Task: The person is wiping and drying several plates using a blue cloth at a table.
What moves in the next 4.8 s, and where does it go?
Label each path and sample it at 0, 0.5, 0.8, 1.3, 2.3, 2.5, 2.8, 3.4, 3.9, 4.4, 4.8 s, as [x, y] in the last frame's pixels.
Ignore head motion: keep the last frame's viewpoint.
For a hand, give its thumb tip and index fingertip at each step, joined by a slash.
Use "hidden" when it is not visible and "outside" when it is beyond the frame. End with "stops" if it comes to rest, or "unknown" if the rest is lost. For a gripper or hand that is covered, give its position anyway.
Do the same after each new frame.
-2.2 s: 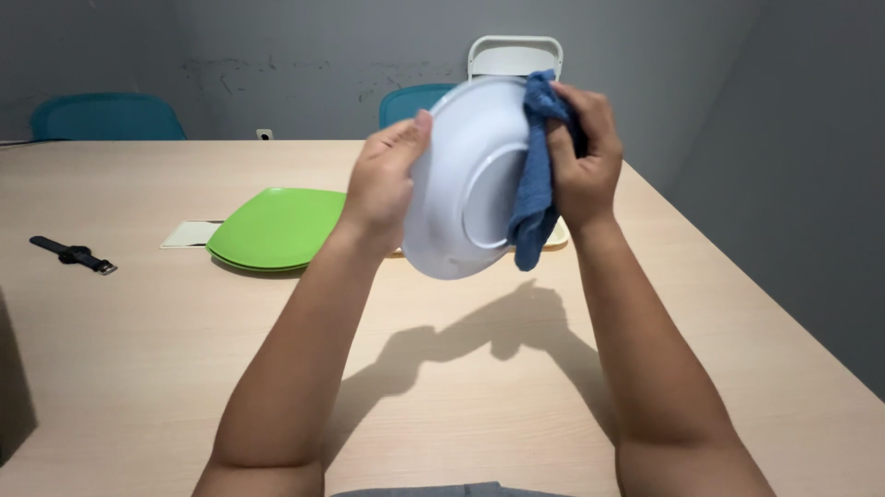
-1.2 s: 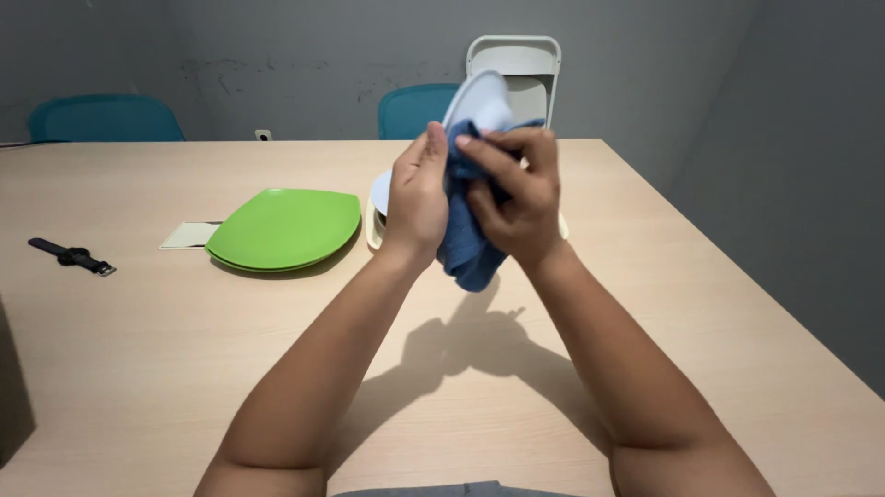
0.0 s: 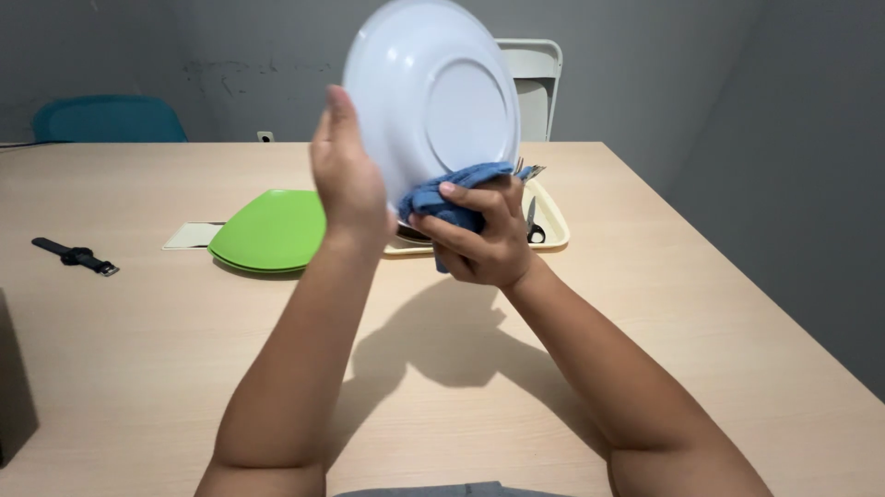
white plate: [431, 105] [413, 104] [444, 143] [449, 183] [463, 181] [463, 152] [410, 111] [454, 87] [520, 93] [527, 139] [529, 121]
blue cloth: [454, 200] [513, 182] [527, 186] [501, 192] [513, 193] [531, 182] [509, 190] [473, 210] [504, 179] [595, 159] [597, 156]
left hand: [331, 92]/[369, 84] [274, 63]/[323, 47] [361, 85]/[376, 134] [432, 122]/[452, 165] [431, 115]/[454, 157] [384, 96]/[422, 106] [298, 97]/[334, 80] [399, 108]/[425, 108] [463, 142]/[473, 162] [465, 159]/[449, 185] [418, 118]/[425, 121]
right hand: [447, 224]/[418, 219] [528, 156]/[527, 129] [539, 137]/[541, 104] [507, 153]/[498, 119] [515, 154]/[509, 111] [542, 135]/[538, 93] [526, 144]/[522, 103] [454, 193]/[446, 146] [501, 150]/[500, 103] [631, 85]/[630, 44] [645, 86]/[649, 55]

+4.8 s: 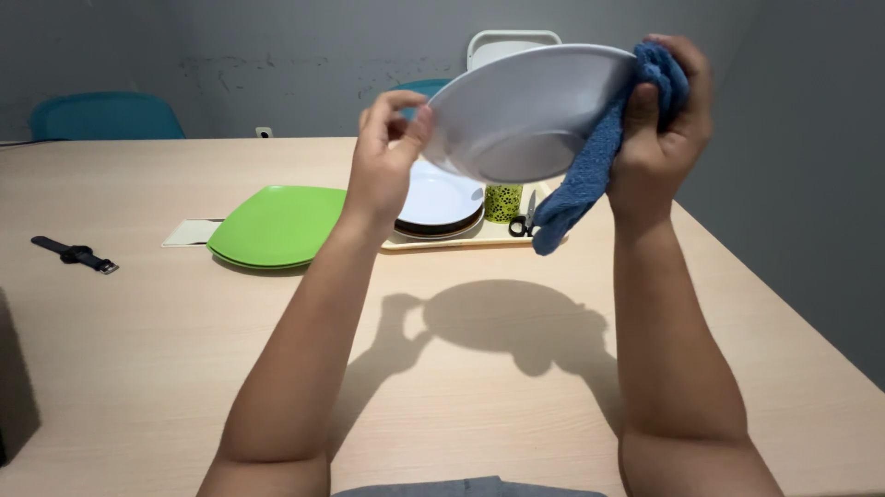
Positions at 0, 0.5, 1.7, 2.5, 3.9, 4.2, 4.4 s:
white plate: [532, 113] [500, 131] [443, 119] [412, 101] [440, 114] [497, 144] [480, 175]
blue cloth: [600, 149] [579, 164] [493, 204] [457, 164] [482, 180] [461, 187] [520, 145]
left hand: [420, 110]/[427, 114] [406, 128]/[424, 137] [373, 129]/[373, 78] [330, 115]/[337, 67] [388, 140]/[387, 112] [432, 158]/[439, 129] [448, 171]/[463, 138]
right hand: [650, 78]/[654, 47] [610, 132]/[595, 83] [478, 185]/[456, 136] [463, 193]/[442, 160] [466, 166]/[472, 143] [451, 175]/[457, 153] [509, 139]/[526, 121]

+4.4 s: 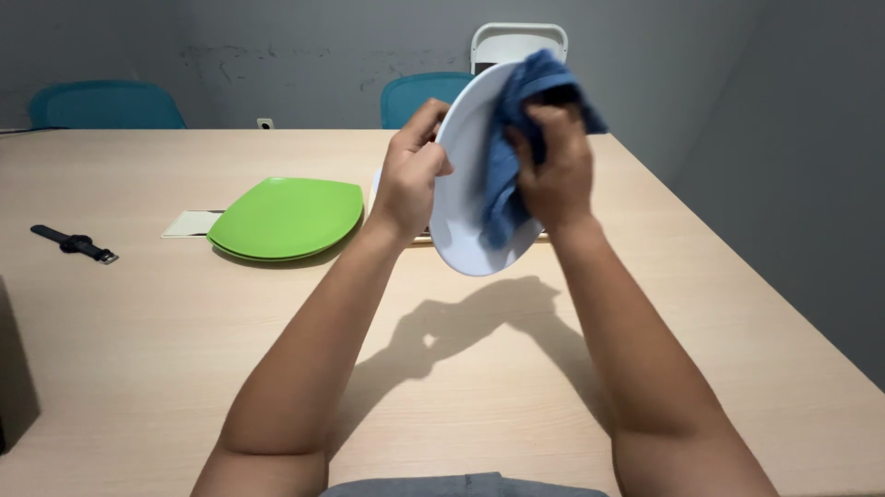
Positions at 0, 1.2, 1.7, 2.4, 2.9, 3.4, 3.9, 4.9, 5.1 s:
white plate: [480, 168] [471, 172] [476, 152] [504, 171] [481, 172] [445, 121] [469, 191] [398, 97] [456, 112]
blue cloth: [520, 138] [524, 149] [525, 151] [490, 168] [502, 149] [490, 207] [502, 156] [438, 304] [438, 304]
left hand: [447, 165]/[463, 130] [439, 180]/[459, 142] [428, 160]/[432, 138] [450, 170]/[458, 143] [443, 167]/[445, 149] [371, 135]/[382, 98] [443, 173]/[452, 151] [316, 115]/[317, 78] [383, 137]/[386, 99]
right hand: [509, 131]/[527, 113] [525, 145]/[524, 124] [525, 134]/[526, 112] [495, 147]/[500, 132] [503, 133]/[513, 110] [471, 199]/[457, 181] [506, 140]/[521, 112] [544, 130]/[500, 140] [544, 136]/[545, 134]

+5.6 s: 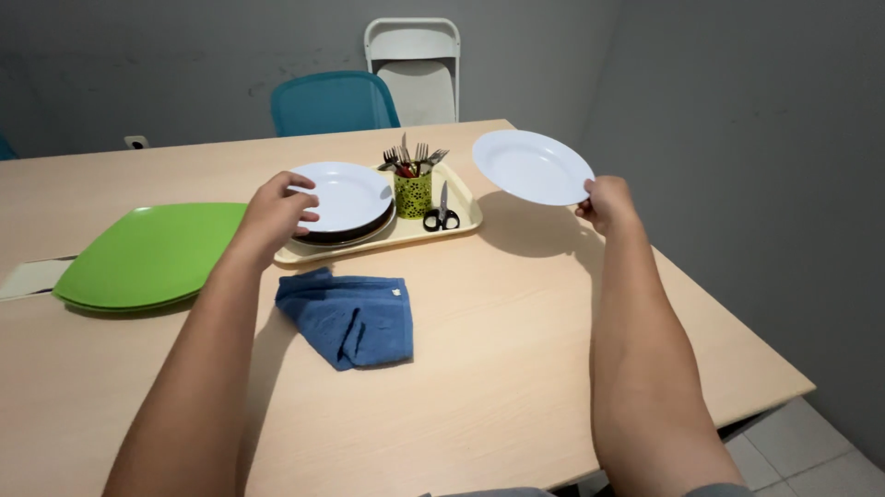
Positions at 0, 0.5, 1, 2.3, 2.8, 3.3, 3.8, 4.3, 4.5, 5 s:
white plate: [534, 166] [549, 208] [551, 214] [534, 233] stops
white plate: [340, 195] [340, 195] [346, 186] [339, 93] [239, 77] [242, 91] [266, 123] [395, 161] [327, 133] [389, 208]
blue cloth: [351, 318] [351, 318] [351, 318] [351, 318] [357, 311] [387, 293] [470, 155] [385, 205] [374, 204] [404, 203]
left hand: [318, 200]/[313, 186] [317, 212]/[316, 200] [318, 232]/[330, 208] [268, 118]/[237, 65] [210, 115]/[166, 53] [221, 124]/[194, 69] [239, 99]/[255, 83] [345, 127]/[372, 119] [280, 102]/[320, 91] [371, 139]/[402, 132]
right hand: [587, 182]/[584, 186] [601, 217]/[604, 226] [593, 227]/[603, 235] [440, 149]/[439, 154] [345, 314]/[340, 261] [374, 273]/[373, 234] [488, 139]/[498, 103] [375, 207]/[375, 187] [381, 221]/[379, 208] [402, 178]/[414, 163]

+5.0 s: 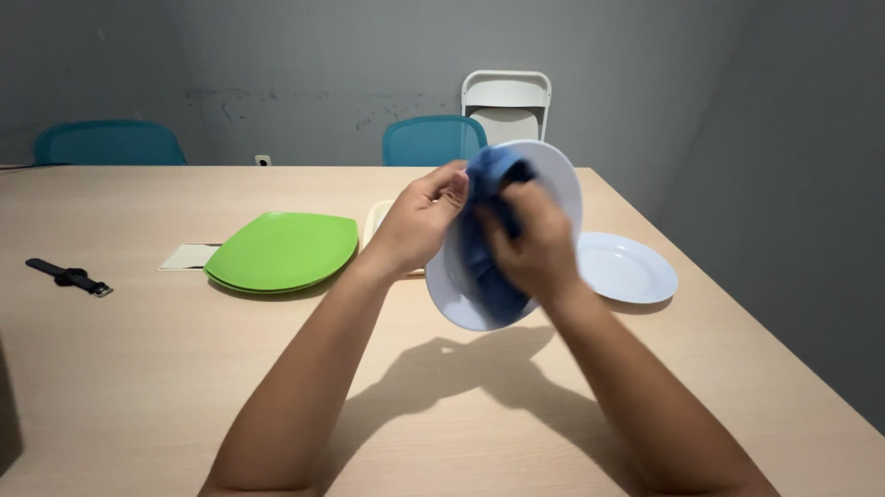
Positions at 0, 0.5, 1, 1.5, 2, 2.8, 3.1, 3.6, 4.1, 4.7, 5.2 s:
white plate: [503, 235] [474, 186] [514, 222] [514, 210] [476, 199] [459, 152] [488, 159] [520, 227] [487, 176] [527, 237] [496, 192]
blue cloth: [491, 232] [536, 217] [499, 235] [494, 246] [535, 219] [544, 218] [489, 276] [576, 194] [469, 275] [514, 249] [537, 223]
left hand: [463, 173]/[490, 169] [405, 140]/[440, 140] [476, 177]/[498, 167] [473, 172]/[492, 165] [431, 164]/[462, 145] [395, 134]/[417, 127] [421, 157]/[440, 136] [516, 204]/[527, 181] [436, 155]/[454, 128] [511, 191]/[529, 173] [454, 158]/[474, 150]
right hand: [482, 209]/[495, 197] [538, 177]/[556, 173] [508, 194]/[519, 187] [492, 204]/[504, 200] [538, 181]/[555, 179] [548, 181]/[560, 169] [476, 232]/[483, 211] [601, 159]/[623, 148] [465, 247]/[476, 245] [514, 216]/[547, 218] [548, 188]/[566, 179]

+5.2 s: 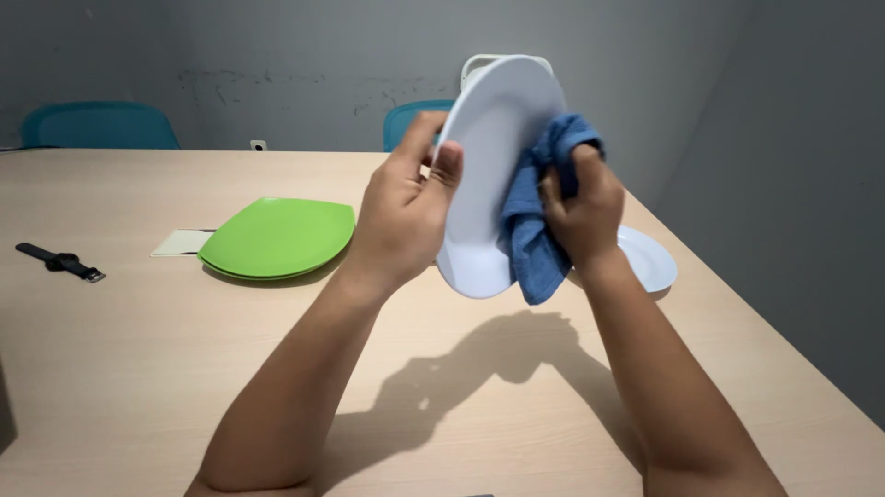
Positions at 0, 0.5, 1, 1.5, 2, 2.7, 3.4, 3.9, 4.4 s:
white plate: [495, 175] [520, 210] [503, 213] [447, 157] [520, 150] [557, 123] [499, 181] [475, 214] [474, 228]
blue cloth: [536, 210] [492, 242] [524, 216] [487, 238] [659, 196] [641, 228] [547, 190] [521, 209] [518, 205]
left hand: [451, 141]/[473, 132] [487, 166]/[505, 163] [511, 185]/[513, 167] [404, 122]/[417, 108] [413, 146]/[416, 114] [488, 232]/[499, 180] [479, 174]/[469, 218] [474, 161]/[475, 222] [463, 147]/[471, 219]
right hand: [548, 174]/[567, 165] [495, 207]/[519, 199] [536, 179]/[561, 167] [493, 213]/[493, 200] [676, 115]/[663, 131] [634, 148]/[630, 159] [566, 135]/[568, 130] [531, 174]/[544, 173] [515, 175]/[530, 144]

